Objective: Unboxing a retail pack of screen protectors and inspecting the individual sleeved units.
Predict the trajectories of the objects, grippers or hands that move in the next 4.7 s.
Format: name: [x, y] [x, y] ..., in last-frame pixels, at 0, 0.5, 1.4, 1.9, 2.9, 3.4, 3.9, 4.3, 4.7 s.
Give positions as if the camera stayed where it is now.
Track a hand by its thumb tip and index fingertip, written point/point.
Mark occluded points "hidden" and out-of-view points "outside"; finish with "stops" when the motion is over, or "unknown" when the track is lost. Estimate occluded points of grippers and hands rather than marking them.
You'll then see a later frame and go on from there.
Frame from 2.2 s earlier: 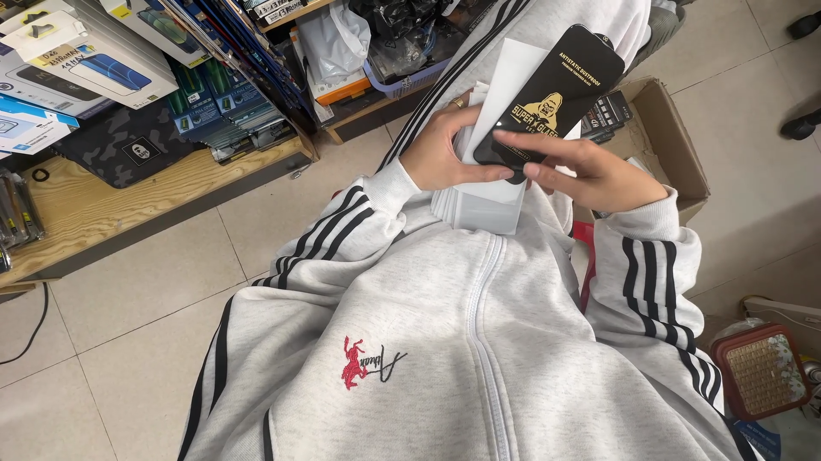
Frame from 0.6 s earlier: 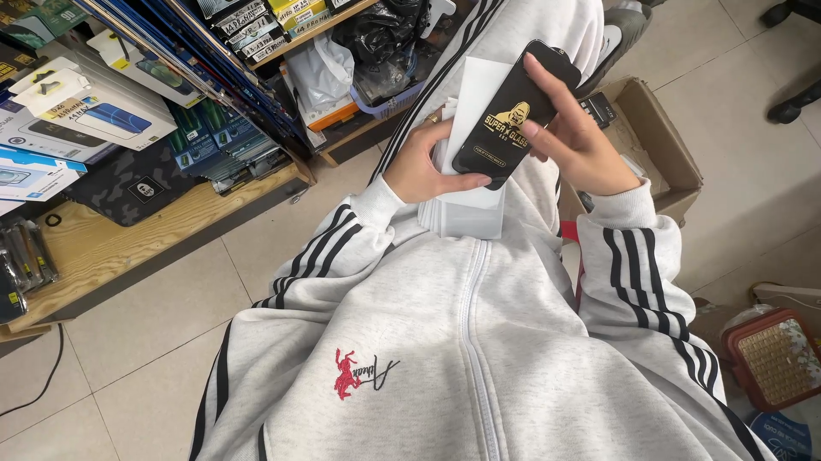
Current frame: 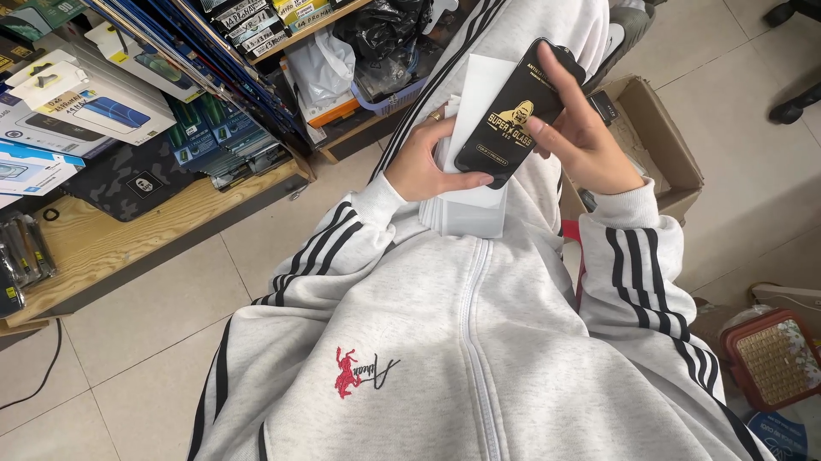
right hand: [530, 126]/[539, 50] [530, 125]/[531, 61] [526, 157]/[516, 91] [540, 128]/[555, 48] [544, 165]/[520, 129] [563, 118]/[558, 68] [533, 179]/[500, 160] [541, 164]/[537, 184] [531, 143]/[520, 139]

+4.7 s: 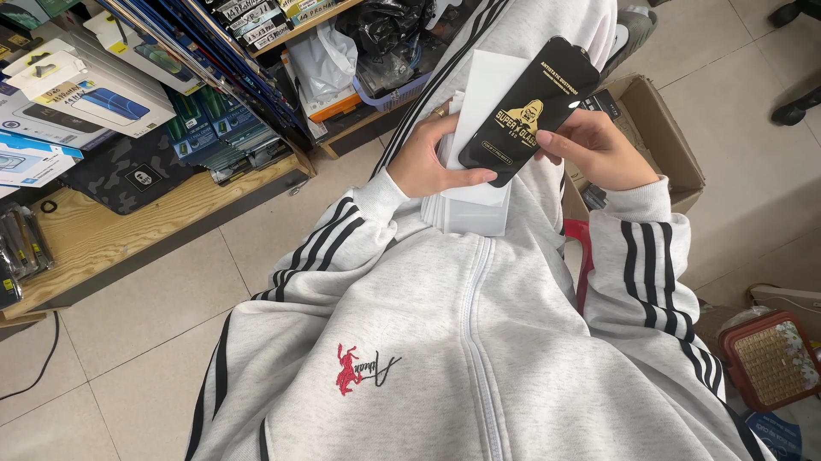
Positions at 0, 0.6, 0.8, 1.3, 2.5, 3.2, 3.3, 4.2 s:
black screen protector with gold gorilla logo: [529, 111] [519, 138] [561, 87] [565, 40] [583, 35] [529, 64] [528, 67] [506, 112]
translucent white sleeve: [488, 124] [483, 166] [488, 169] [489, 170] [493, 171] stops
stack of sleeved screen protectors: [464, 191] [461, 172] stops
left hand: [495, 181]/[487, 144] [477, 131]/[476, 147] [480, 139]/[486, 135] [483, 141]/[487, 132] [484, 143]/[490, 126] [482, 143]/[492, 125] [484, 142]/[494, 126] [482, 142]/[487, 137]
right hand: [538, 141]/[527, 137] [529, 137]/[521, 138] [581, 88]/[579, 87] [571, 62]/[580, 41] [589, 51]/[599, 33] [543, 75]/[590, 10] [539, 78]/[591, 7] [529, 97]/[549, 35]

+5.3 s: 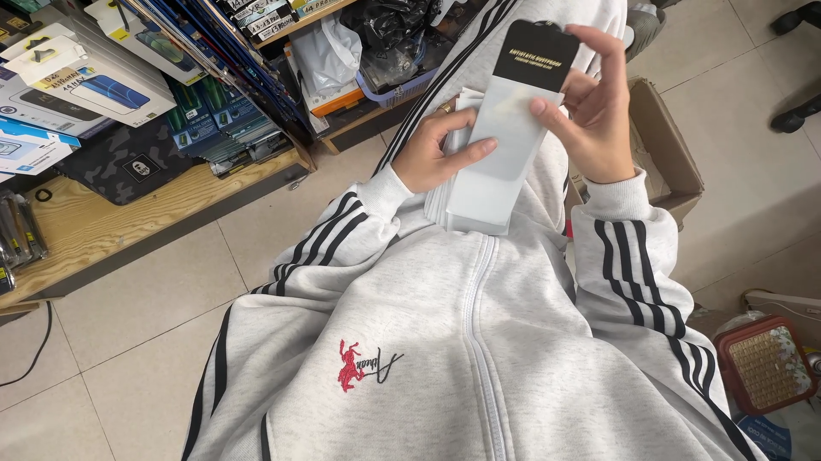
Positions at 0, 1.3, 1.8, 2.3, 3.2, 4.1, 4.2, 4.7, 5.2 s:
black screen protector with gold gorilla logo: [521, 102] [504, 152] [511, 147] [510, 146] [506, 136] [541, 127] [623, 98] [645, 197] [635, 185]
translucent white sleeve: [504, 152] [504, 151] [511, 145] [509, 145] [513, 136] [586, 116] [702, 79] [671, 191] [674, 178]
stack of sleeved screen protectors: [462, 173] [461, 174] [464, 173] [463, 173] [466, 162] [477, 161] [481, 159] [488, 160] [487, 163]
right hand: [530, 107]/[575, 34] [531, 105]/[546, 90] [532, 109]/[548, 80] [577, 81]/[573, 95] [586, 47]/[549, 46] [567, 109]/[564, 95] [662, 85]/[655, 72] [656, 203]/[648, 208] [651, 197]/[641, 203]

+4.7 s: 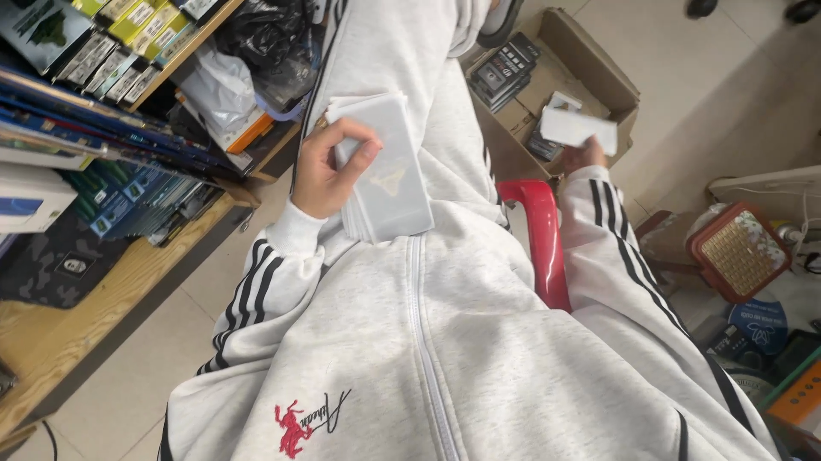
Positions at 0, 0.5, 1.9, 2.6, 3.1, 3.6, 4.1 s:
black screen protector with gold gorilla logo: [579, 131] [565, 123] [563, 147] [548, 130] hidden hidden hidden
translucent white sleeve: [579, 131] [574, 118] [568, 143] [529, 147] stops
left hand: [376, 146]/[377, 149] [380, 145]/[383, 152] [376, 138]/[380, 147] [372, 137]/[376, 144] [366, 146]/[354, 109] [361, 145]/[349, 104] [357, 142]/[351, 103]
right hand: [590, 134]/[586, 140] [582, 130]/[577, 138] [577, 158]/[572, 162] [572, 143]/[563, 143] [448, 43]/[435, 33] [382, 120]/[379, 103] [393, 108]/[397, 105]

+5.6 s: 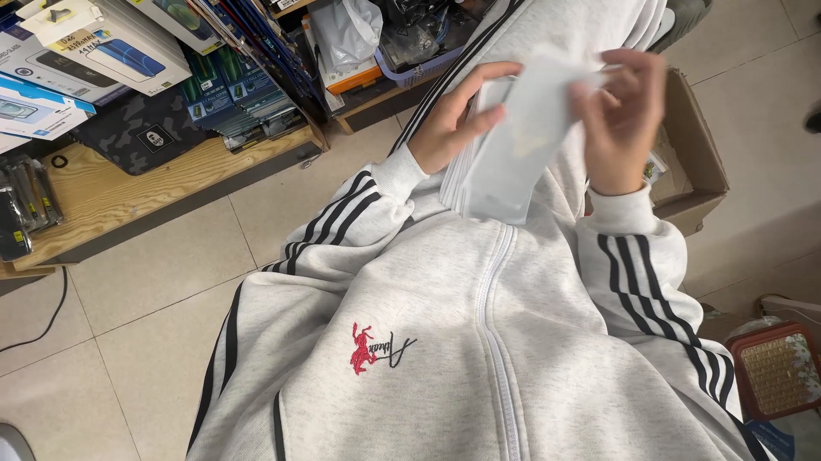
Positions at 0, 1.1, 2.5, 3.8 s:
stack of sleeved screen protectors: [494, 154] [505, 89] [495, 130] [490, 134]
black screen protector with gold gorilla logo: [529, 134] [505, 94] [509, 149] [504, 151]
translucent white sleeve: [529, 134] [505, 94] [509, 149] [504, 151]
left hand: [501, 118]/[517, 68] [495, 150]/[498, 102] [500, 93]/[449, 16] [513, 142]/[516, 119]
right hand: [575, 90]/[607, 58] [557, 114]/[546, 83] [559, 108]/[580, 100] [528, 113]/[537, 91]

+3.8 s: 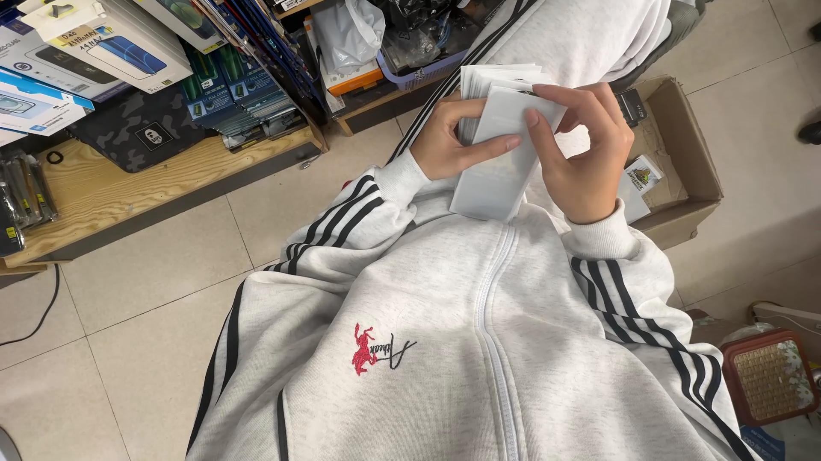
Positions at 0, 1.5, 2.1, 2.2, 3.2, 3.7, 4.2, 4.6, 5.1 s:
black screen protector with gold gorilla logo: [504, 154] [512, 162] [510, 159] [511, 159] [526, 148] [543, 134] [565, 124] [564, 124] [616, 105]
translucent white sleeve: [504, 154] [510, 163] [509, 161] [509, 160] [523, 153] [536, 142] [549, 137] [550, 136] [564, 138]
left hand: [513, 145]/[516, 122] [514, 159]/[504, 145] [515, 159]/[493, 150] stops
right hand: [528, 116]/[537, 94] [540, 123]/[549, 112] [544, 114]/[552, 105] [545, 112]/[552, 104] [569, 97]/[576, 95] [604, 82]/[615, 88] [641, 76]/[642, 78] [642, 76]/[632, 81] [724, 72]/[699, 84]

